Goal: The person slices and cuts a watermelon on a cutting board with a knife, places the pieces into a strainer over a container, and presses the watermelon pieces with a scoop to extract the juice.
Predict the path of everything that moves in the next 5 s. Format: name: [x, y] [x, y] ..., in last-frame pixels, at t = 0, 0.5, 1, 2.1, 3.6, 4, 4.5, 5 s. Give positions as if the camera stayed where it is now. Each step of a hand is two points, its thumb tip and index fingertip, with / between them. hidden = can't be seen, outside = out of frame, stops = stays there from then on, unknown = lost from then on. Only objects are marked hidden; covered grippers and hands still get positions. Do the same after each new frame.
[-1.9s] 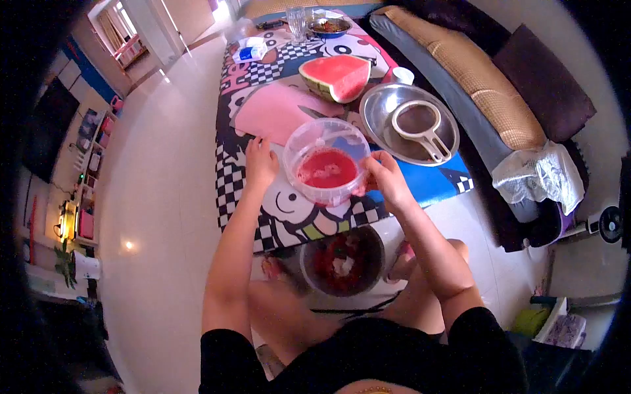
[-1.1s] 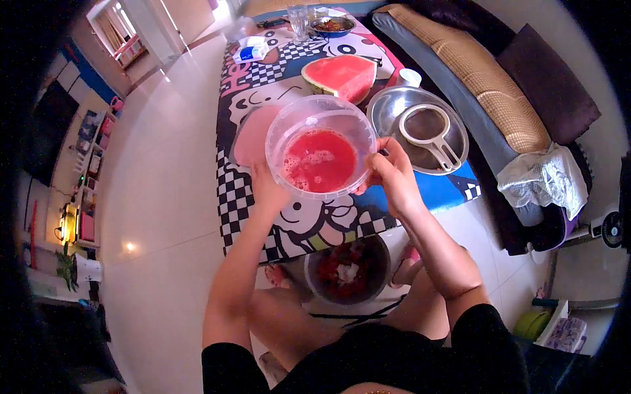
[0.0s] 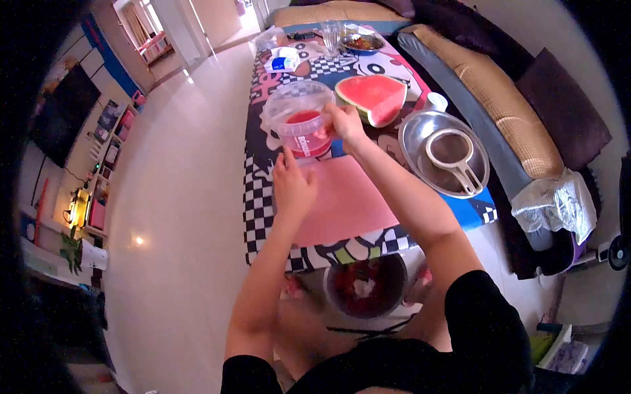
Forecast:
clear plastic juice container: [300, 119] [292, 110] stops
large watermelon chunk: [373, 98] [373, 98] [373, 98] [373, 98] [370, 100] [369, 123] [336, 159] [300, 183]
kitchen knife: hidden hidden hidden [393, 164] [405, 96] [411, 106] [391, 132] [345, 138]
left hand: [310, 170]/[285, 145] [294, 135]/[270, 120] [296, 155]/[275, 134] [372, 202]/[367, 174] [343, 98]/[350, 102] [337, 125]/[344, 131] [303, 179]/[308, 175] [283, 215]/[279, 207]
right hand: [325, 105]/[325, 114] [313, 95]/[314, 106] [344, 132]/[343, 123] [412, 184]/[412, 169] [393, 113]/[399, 105] [396, 135]/[406, 120] [379, 170]/[374, 148] [345, 182]/[332, 160]

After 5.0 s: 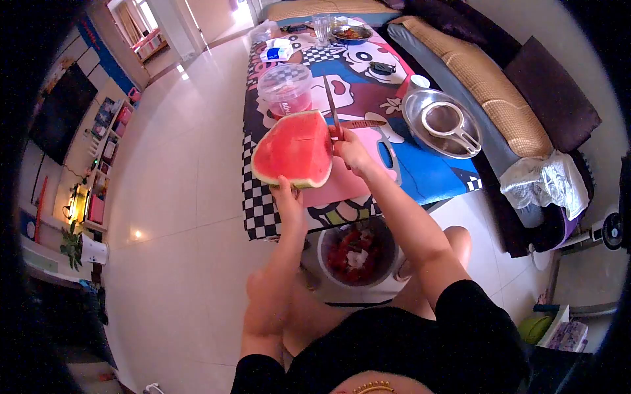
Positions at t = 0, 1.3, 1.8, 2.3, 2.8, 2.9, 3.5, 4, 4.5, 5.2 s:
large watermelon chunk: [294, 150] [300, 152] [301, 152] [305, 151] [306, 150] [306, 149] [304, 148] [315, 152] [313, 150] [319, 150]
kitchen knife: [333, 110] [349, 156] [341, 171] [340, 170] [337, 167] [336, 166] [326, 159] [344, 174] [334, 157] [339, 155]
left hand: [279, 176]/[275, 173] [256, 163]/[258, 159] [255, 162]/[249, 160] [282, 131]/[263, 125] [283, 133]/[267, 125] [282, 132]/[267, 124] [282, 133]/[269, 125] [296, 133]/[285, 123] [294, 129]/[291, 124] [302, 123]/[286, 117]
right hand: [333, 148]/[322, 130] [363, 174]/[358, 185] [354, 188]/[357, 191] [354, 187]/[361, 190] [350, 184]/[356, 188] [350, 182]/[355, 186] [337, 181]/[345, 179] [358, 203]/[363, 198] [344, 185]/[353, 181] [347, 179]/[348, 174]

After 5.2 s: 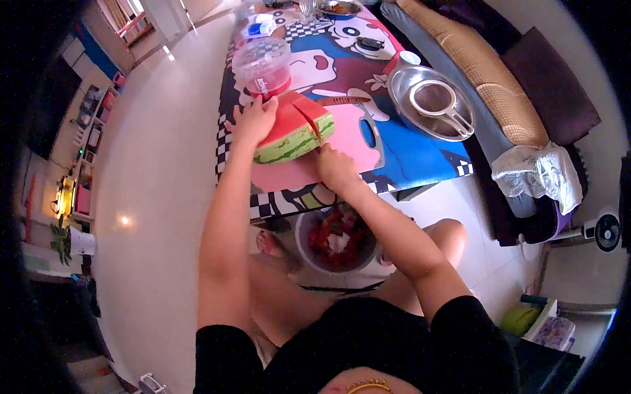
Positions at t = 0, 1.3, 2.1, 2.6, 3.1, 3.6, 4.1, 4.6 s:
large watermelon chunk: [292, 128] [283, 136] [274, 137] [303, 123] stops
kitchen knife: [317, 133] [379, 158] [317, 146] [339, 143] [323, 153] [320, 153] [321, 152] [309, 148]
left hand: [276, 100]/[260, 94] [276, 164]/[246, 120] [232, 128]/[237, 123] [261, 104]/[263, 101] [257, 108]/[257, 107] [254, 111]/[256, 109] stops
right hand: [325, 159]/[327, 154] [404, 200]/[413, 196] [349, 167]/[352, 164] [366, 171]/[372, 170] [347, 184]/[355, 182] [348, 188]/[355, 180] [347, 187]/[354, 185] [329, 180]/[332, 172]

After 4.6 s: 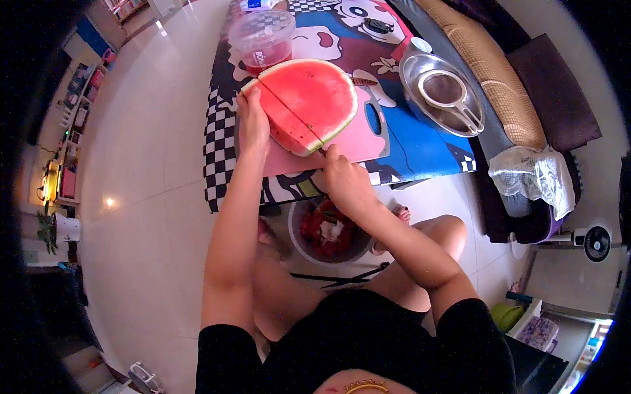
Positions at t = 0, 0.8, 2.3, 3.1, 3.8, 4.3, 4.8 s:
large watermelon chunk: [306, 103] [310, 96] [309, 80] [317, 64] stops
kitchen knife: [312, 131] [310, 143] [304, 108] [320, 83] [353, 106] [358, 122] [370, 116]
watermelon slice: hidden [277, 122] [272, 142] [286, 123] [308, 131] [305, 123] [314, 128]
left hand: [251, 90]/[252, 88] [246, 92]/[253, 89] [250, 113]/[247, 108] [254, 104]/[243, 105] [274, 121]/[273, 122] [264, 117]/[273, 125] [272, 124]/[281, 124]
right hand: [332, 167]/[336, 159] [326, 167]/[328, 162] [330, 122]/[329, 117] [346, 95]/[343, 88] [377, 134]/[377, 136] [382, 150]/[381, 152] [380, 158]/[386, 142]

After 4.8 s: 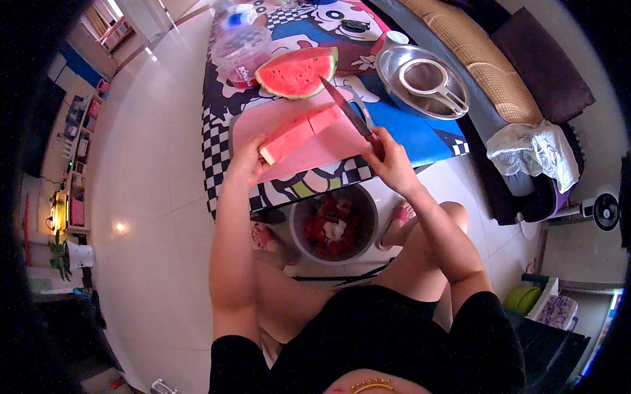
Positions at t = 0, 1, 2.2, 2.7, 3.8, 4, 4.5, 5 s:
kitchen knife: [349, 112] [332, 85] [351, 120] [343, 125] [323, 138] [317, 144] stops
watermelon slice: [301, 132] [300, 124] [301, 123] [301, 121] [298, 121] [297, 122] [295, 118] [300, 114]
left hand: [260, 133]/[270, 132] [282, 142]/[270, 122] [284, 139]/[269, 124] [282, 139]/[267, 123] [279, 138]/[266, 124] [279, 138]/[266, 124] [277, 135]/[263, 123] [284, 134]/[273, 128]
right hand: [365, 151]/[368, 135] [351, 109]/[358, 105] [364, 141]/[373, 146] [351, 139]/[355, 154] [328, 145]/[329, 164] [321, 144]/[323, 168] [319, 148]/[321, 165] [317, 148]/[318, 162]

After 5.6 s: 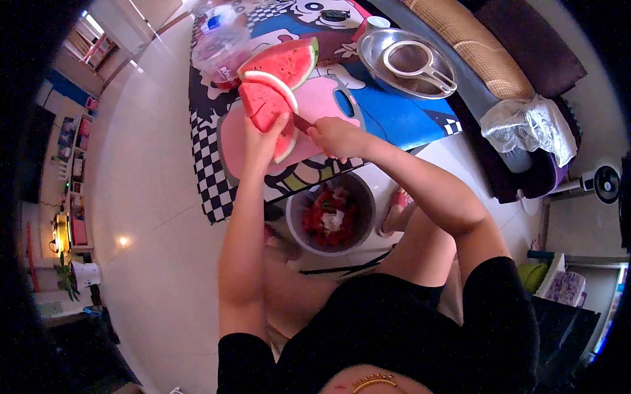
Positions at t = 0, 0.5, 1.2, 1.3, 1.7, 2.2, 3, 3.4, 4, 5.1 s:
kitchen knife: [301, 122] [302, 121] [305, 120] [311, 122] [313, 109] [302, 118] [305, 120] [311, 119] [294, 125] [311, 129]
watermelon slice: [268, 113] [270, 118] [262, 124] [257, 128] [253, 123] [252, 117] [255, 119] [263, 126] [273, 124] [279, 123]
strip of watermelon rind: hidden hidden [287, 89] [301, 95] [318, 99] stops
left hand: [290, 115]/[265, 105] [280, 114]/[261, 107] [272, 117]/[255, 109] [265, 118]/[249, 110] [253, 115]/[240, 110] [260, 114]/[245, 105] [254, 130]/[229, 103] [260, 144]/[237, 123] [280, 131]/[262, 110] [284, 130]/[267, 115]
right hand: [307, 133]/[320, 143] [307, 126]/[325, 144] [322, 128]/[332, 141] [329, 131]/[339, 144] [330, 128]/[336, 142] [320, 146]/[329, 145] [323, 150]/[331, 148] [330, 154]/[339, 152] [314, 150]/[329, 152] [326, 147]/[332, 147]

